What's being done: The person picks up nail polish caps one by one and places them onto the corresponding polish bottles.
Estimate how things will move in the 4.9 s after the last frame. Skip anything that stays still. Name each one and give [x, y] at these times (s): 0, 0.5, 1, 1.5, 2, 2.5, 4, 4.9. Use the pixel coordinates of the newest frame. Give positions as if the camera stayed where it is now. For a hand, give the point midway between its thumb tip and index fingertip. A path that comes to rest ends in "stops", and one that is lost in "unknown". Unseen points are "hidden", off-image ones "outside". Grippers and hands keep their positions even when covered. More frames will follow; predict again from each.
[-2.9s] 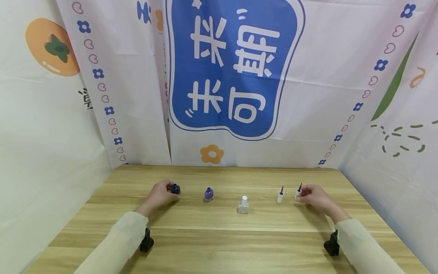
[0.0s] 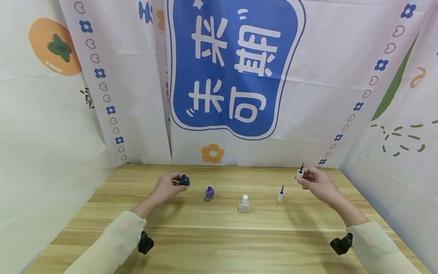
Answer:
dark blue nail polish bottle: [184, 181] [196, 183] [205, 187] [213, 192] [216, 195] [220, 198] [225, 201] [228, 202]
white cap with dark blue brush: [300, 174] [287, 176] [273, 179] [262, 181] [254, 184] [247, 187] [242, 191] [234, 190]
left hand: [180, 183] [191, 185] [201, 189] [209, 195] [212, 197] [216, 200] [220, 204] [224, 204]
right hand: [291, 178] [279, 179] [266, 182] [254, 185] [245, 187] [238, 190] [234, 194] [226, 193]

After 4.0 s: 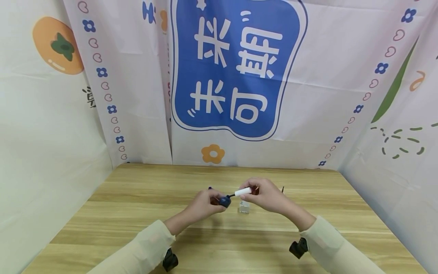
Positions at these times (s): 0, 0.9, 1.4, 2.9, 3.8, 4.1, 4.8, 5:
white cap with dark blue brush: [243, 192] [235, 191] stops
right hand: [234, 194] [227, 193] [226, 194] [225, 191] [225, 192] [223, 191] [226, 194] [226, 195]

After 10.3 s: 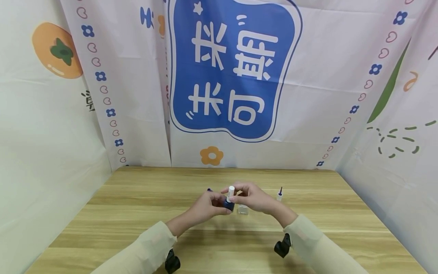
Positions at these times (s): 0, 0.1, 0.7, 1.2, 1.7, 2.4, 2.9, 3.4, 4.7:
right hand: [222, 198] [221, 198] [223, 197] [223, 196] [221, 195] [224, 196] [219, 191] stops

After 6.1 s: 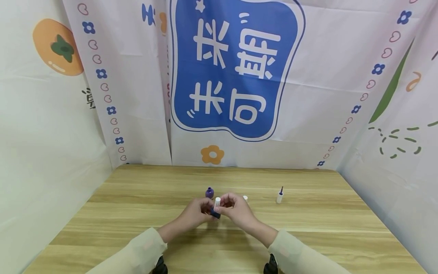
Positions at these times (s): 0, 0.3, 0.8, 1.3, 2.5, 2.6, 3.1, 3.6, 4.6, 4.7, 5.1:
white cap with dark blue brush: [217, 203] [216, 206] [214, 209] stops
left hand: [212, 214] [210, 216] [209, 219] [208, 221] [208, 218] [208, 217] [205, 206] [201, 192] [198, 187] [199, 188] [201, 191]
right hand: [210, 205] [209, 208] [208, 211] [207, 212] [208, 210] [209, 209] [214, 200] [231, 186] [274, 174] [275, 177] [275, 188]

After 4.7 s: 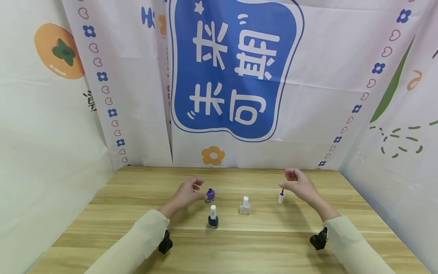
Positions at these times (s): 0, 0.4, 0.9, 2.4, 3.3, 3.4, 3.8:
purple nail polish bottle: [210, 195] [210, 195] [211, 195] [210, 194] [206, 185] [206, 184] [206, 181]
white cap with purple brush: [281, 199] [281, 199] [281, 199] [282, 197] [283, 186] [282, 185] [277, 182]
right hand: [276, 177] [276, 188] [275, 197] [276, 199] [275, 190] [274, 189] [270, 184]

